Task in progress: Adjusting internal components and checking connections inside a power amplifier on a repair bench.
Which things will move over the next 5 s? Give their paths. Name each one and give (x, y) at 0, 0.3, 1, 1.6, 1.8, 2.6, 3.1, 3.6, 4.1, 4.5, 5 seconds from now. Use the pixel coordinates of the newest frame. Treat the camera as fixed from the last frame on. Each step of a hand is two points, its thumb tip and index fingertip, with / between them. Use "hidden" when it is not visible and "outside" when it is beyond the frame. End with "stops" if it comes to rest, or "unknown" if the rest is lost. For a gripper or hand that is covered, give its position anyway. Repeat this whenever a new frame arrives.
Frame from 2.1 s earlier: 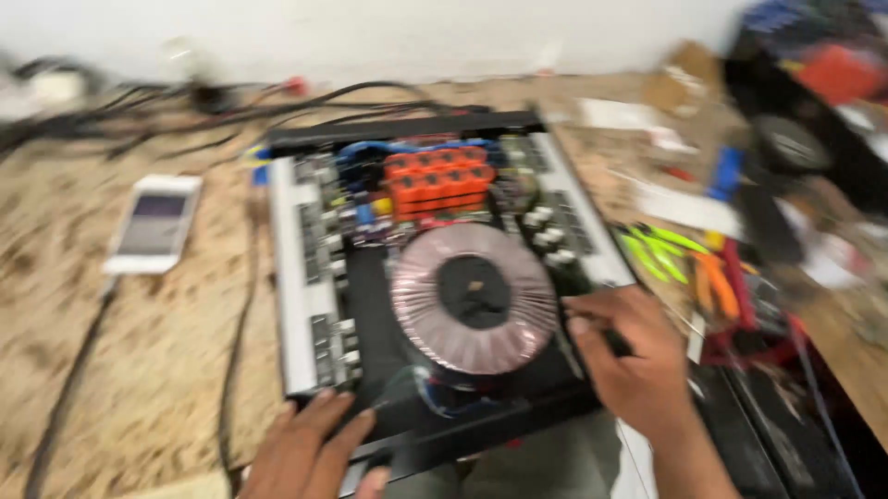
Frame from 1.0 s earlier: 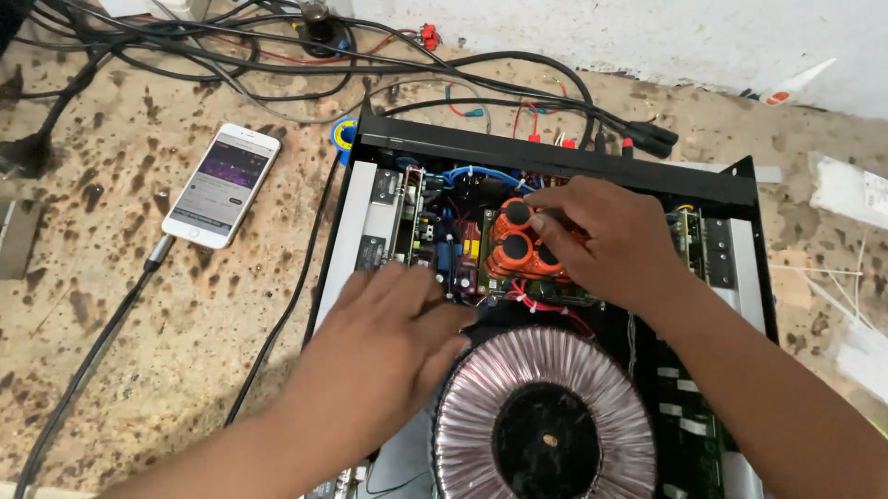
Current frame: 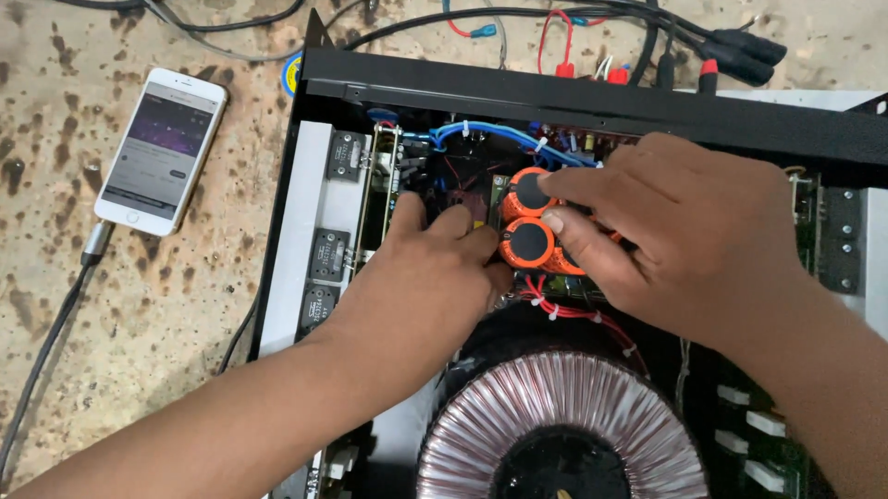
circuit board with orange capacitors: (588, 231) (587, 229) (584, 229) (588, 230) (589, 229) (596, 229) (606, 230) (595, 228) stops
left hand: (469, 293)/(484, 289) (469, 295)/(490, 291) (466, 284)/(486, 289) (467, 289)/(487, 289) (463, 291)/(485, 293) (472, 282)/(485, 288) (479, 285)/(473, 294) (469, 294)/(487, 294) (486, 294)/(483, 301) (477, 327)/(493, 312) (494, 317)/(484, 294)
right hand: (555, 203)/(558, 197) (557, 198)/(559, 192) (550, 209)/(548, 191) (550, 210)/(547, 191) (551, 209)/(548, 191) (552, 209)/(553, 193) (554, 211)/(554, 192) (568, 212)/(564, 202) (594, 328)/(588, 322) (592, 322)/(591, 311) (597, 319)/(603, 327)

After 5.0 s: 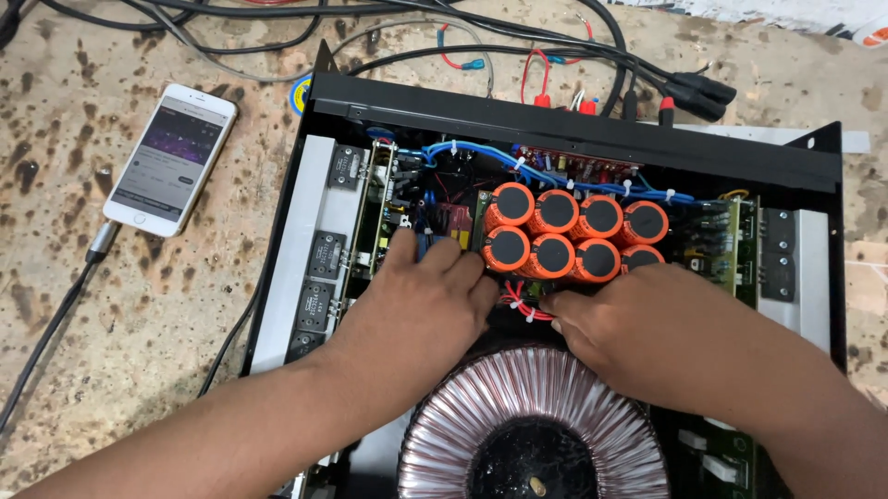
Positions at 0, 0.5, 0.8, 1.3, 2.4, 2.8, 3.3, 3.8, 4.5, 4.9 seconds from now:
left hand: (479, 319)/(471, 297) (464, 311)/(474, 295) (473, 318)/(475, 296) (482, 325)/(496, 313) (442, 306)/(463, 298) (444, 301)/(468, 292) (452, 292)/(470, 288) (452, 294)/(471, 283) (448, 295)/(469, 286) (447, 317)/(471, 294)
right hand: (573, 322)/(578, 330) (577, 327)/(564, 325) (582, 327)/(544, 321) (589, 322)/(557, 310) (562, 327)/(544, 303) (560, 329)/(552, 307) stops

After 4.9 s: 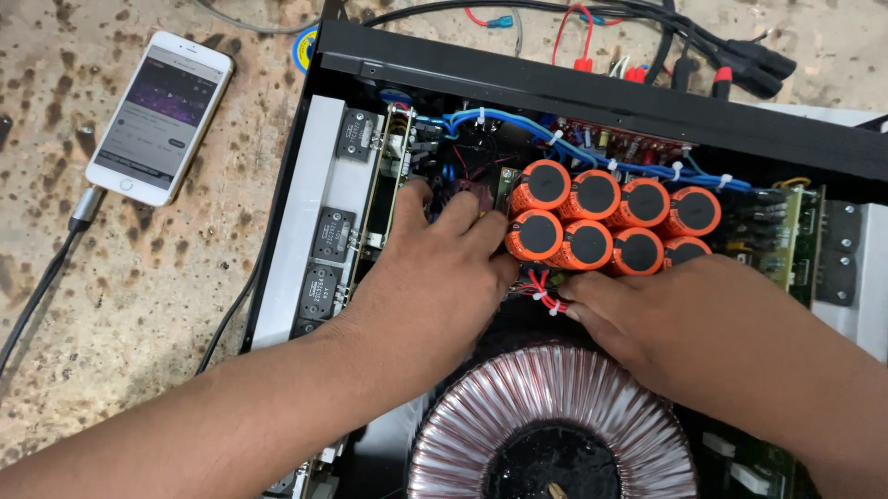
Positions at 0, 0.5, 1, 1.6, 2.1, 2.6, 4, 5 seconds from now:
circuit board with orange capacitors: (610, 225) (612, 225) (595, 238) (610, 231) (610, 233) (611, 228) (605, 226) (567, 267)
left hand: (463, 308)/(490, 285) (461, 299)/(486, 284) (457, 297)/(474, 272) (454, 303)/(484, 243) (464, 288)/(491, 277) (483, 274)/(500, 265) (479, 273)/(496, 269) (411, 325)/(439, 341)
right hand: (586, 324)/(583, 304) (571, 300)/(562, 301) (509, 316)/(490, 232) (513, 295)/(486, 224) (548, 304)/(503, 227) (577, 263)/(529, 204) (569, 267)/(526, 202) (573, 247)/(535, 202)

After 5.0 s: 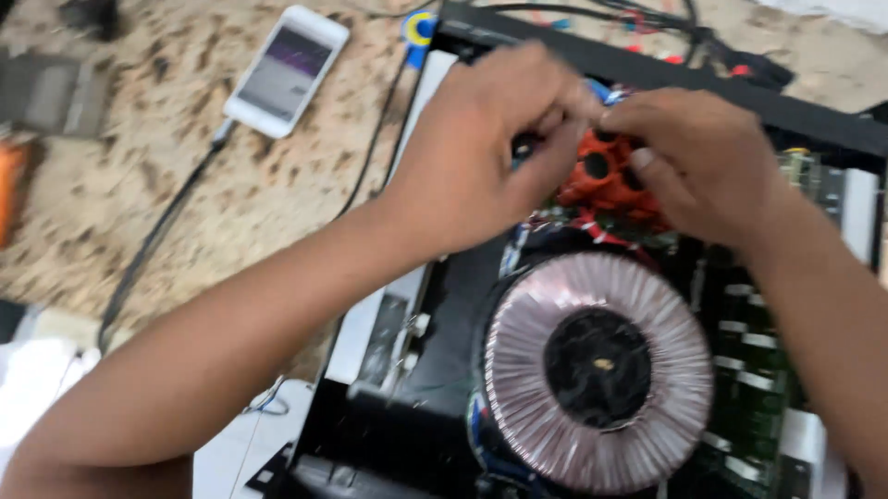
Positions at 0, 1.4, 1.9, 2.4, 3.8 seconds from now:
circuit board with orange capacitors: (627, 173) hidden (570, 177) stops
left hand: (575, 121)/(594, 126) outside (333, 481)/(330, 466) (230, 484)/(242, 450) (319, 465)/(316, 457)

